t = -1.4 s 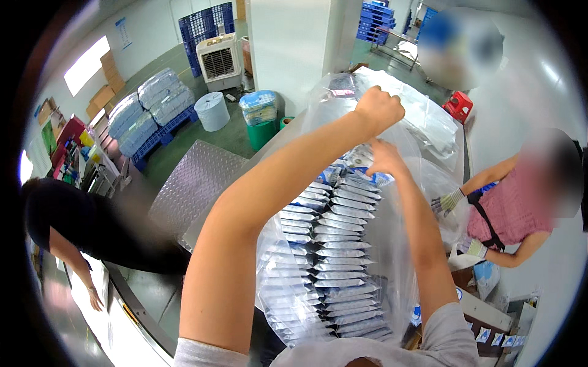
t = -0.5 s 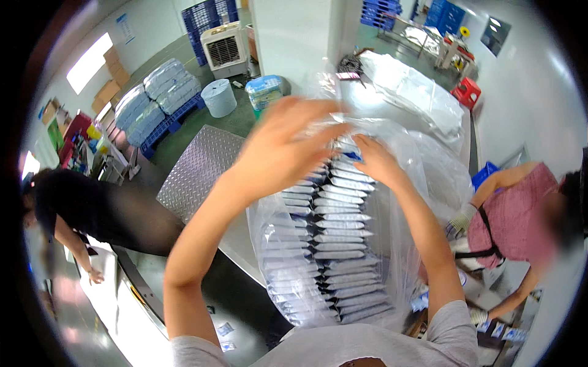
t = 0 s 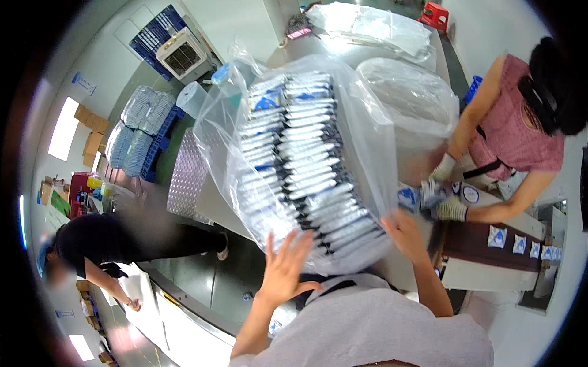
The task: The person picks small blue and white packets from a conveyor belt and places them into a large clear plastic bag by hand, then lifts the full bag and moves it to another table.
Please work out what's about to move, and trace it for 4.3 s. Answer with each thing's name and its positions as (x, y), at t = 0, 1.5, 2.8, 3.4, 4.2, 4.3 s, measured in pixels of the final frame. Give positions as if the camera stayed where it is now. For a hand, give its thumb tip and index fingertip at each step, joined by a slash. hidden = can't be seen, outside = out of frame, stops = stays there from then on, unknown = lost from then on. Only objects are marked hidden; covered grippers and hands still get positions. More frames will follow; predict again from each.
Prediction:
clear plastic bag full of blue and white packets: (299, 165) (295, 169) (263, 154) (266, 171) stops
left hand: (324, 286)/(309, 240) (249, 271)/(247, 254) (220, 207)/(238, 193) (287, 304)/(287, 300) (318, 352)/(307, 350) (318, 352)/(307, 350)
right hand: (384, 220)/(390, 224) (342, 249)/(345, 254) (303, 189)/(294, 190) (335, 286)/(333, 278) (357, 283)/(344, 267) (357, 282)/(344, 266)

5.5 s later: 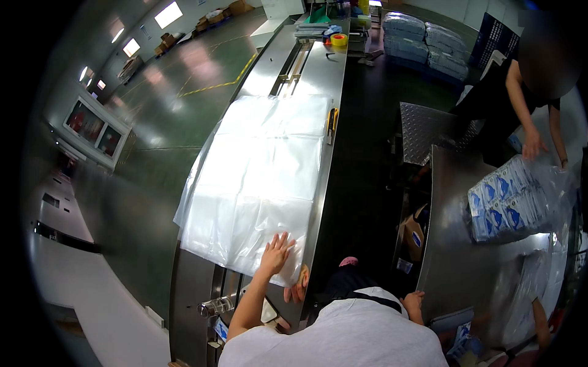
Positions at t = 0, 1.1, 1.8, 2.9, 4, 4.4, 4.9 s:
empty clear plastic bag: (257, 183) (383, 189) (479, 217) (494, 227) (499, 216) (498, 215) (507, 220)
left hand: (289, 253)/(291, 243) (413, 211)/(421, 198) (448, 247)/(460, 236) (471, 204)/(477, 199) (446, 232)/(458, 228) (455, 230)/(456, 232) (471, 236)/(473, 234)
right hand: (400, 300)/(418, 291) (424, 232)/(419, 233) (464, 253)/(474, 241) (455, 270)/(467, 263) (458, 259)/(463, 256) (459, 252)/(460, 252) (470, 242)/(474, 243)

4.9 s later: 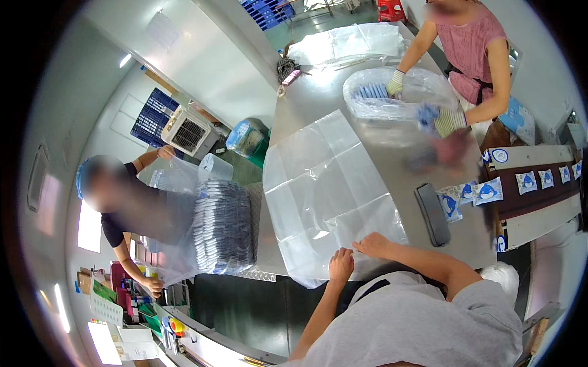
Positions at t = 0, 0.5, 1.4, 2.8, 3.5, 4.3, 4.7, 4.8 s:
empty clear plastic bag: (329, 197) (332, 195) (330, 207) (330, 226) (336, 233) (344, 238) stops
left hand: (352, 255)/(350, 253) (300, 265)/(302, 265) (286, 268)/(280, 270) (278, 305)/(276, 304) (307, 304)/(304, 300) (276, 309)/(274, 314) (286, 303)/(285, 302) (291, 300)/(290, 301)
right hand: (360, 251)/(360, 245) (382, 226)/(382, 223) (400, 205)/(407, 196) (427, 181)/(425, 176) (418, 220)/(418, 210) (440, 203)/(440, 197) (416, 215)/(416, 208) (412, 218)/(413, 210)

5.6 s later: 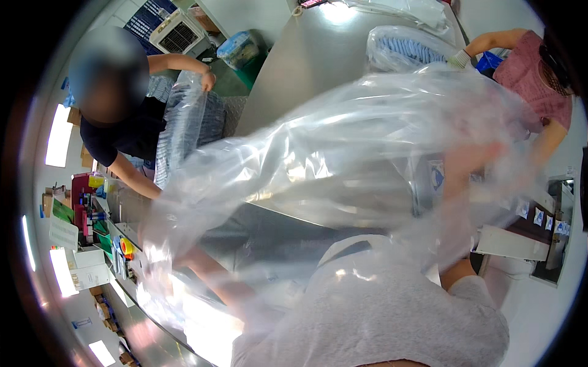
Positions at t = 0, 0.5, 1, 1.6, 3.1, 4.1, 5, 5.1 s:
empty clear plastic bag: (335, 165) (319, 176) (330, 185) (324, 195) (324, 172) (322, 187) (312, 212) (320, 211)
left hand: (195, 223)/(187, 216) (249, 231)/(245, 227) (228, 229)/(230, 233) (240, 237)/(235, 239) (243, 227)/(237, 223) (235, 229)/(233, 226) (192, 222)/(196, 219) (200, 216)/(203, 213)
right hand: (450, 128)/(459, 114) (406, 176)/(408, 165) (429, 164)/(433, 158) (416, 171)/(420, 167) (422, 163)/(422, 158) (431, 150)/(429, 140) (416, 190)/(409, 178) (426, 199)/(418, 188)

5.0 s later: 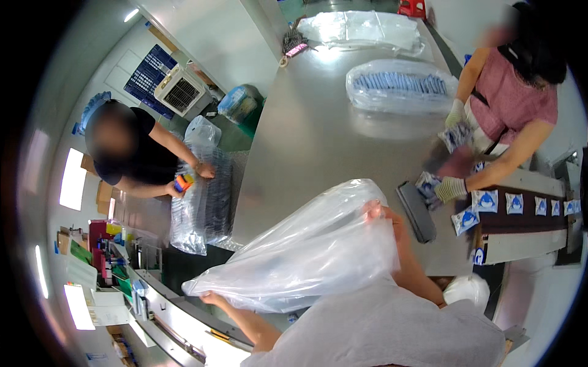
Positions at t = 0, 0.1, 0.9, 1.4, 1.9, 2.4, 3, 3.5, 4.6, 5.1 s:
empty clear plastic bag: (308, 252) (315, 251) (329, 178) (314, 193) (321, 197) (326, 193) (327, 196) (330, 184) (326, 185) (330, 177)
left hand: (208, 267)/(211, 265) (215, 262)/(218, 260) (272, 206)/(271, 207) (337, 241)/(334, 241) (310, 255)/(317, 249) (335, 251)/(333, 246) (321, 256)/(311, 257) (328, 205)/(328, 198) (297, 163)/(292, 159) (321, 172)/(313, 159)
right hand: (393, 220)/(385, 212) (400, 227)/(390, 219) (417, 215)/(407, 200) (367, 223)/(381, 215) (372, 216)/(368, 219) (362, 230)/(362, 226) (380, 218)/(392, 209) (347, 196)/(347, 180) (335, 185)/(331, 168) (320, 140)/(319, 127)

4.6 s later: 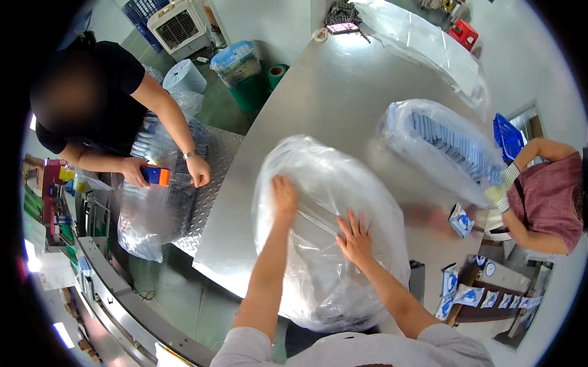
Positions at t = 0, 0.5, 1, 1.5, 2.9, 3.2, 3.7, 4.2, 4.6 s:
empty clear plastic bag: (329, 234) (336, 223) (336, 224) (336, 226) (342, 228) (337, 225) (333, 234) (331, 237) (329, 239)
left hand: (299, 188)/(294, 179) (327, 214)/(322, 194) (341, 189)/(341, 169) (351, 198)/(346, 177) (345, 318)/(349, 311) (334, 320)/(334, 306) (309, 323)/(307, 311) (325, 300)/(329, 274) (320, 290)/(325, 266)
right hand: (340, 237)/(343, 216) (339, 169)/(342, 150) (332, 322)/(342, 312) (348, 319)/(351, 304) (338, 252)/(335, 231) (349, 297)/(349, 281) (379, 302)/(377, 297) (347, 287)/(348, 259) (347, 274)/(348, 252)

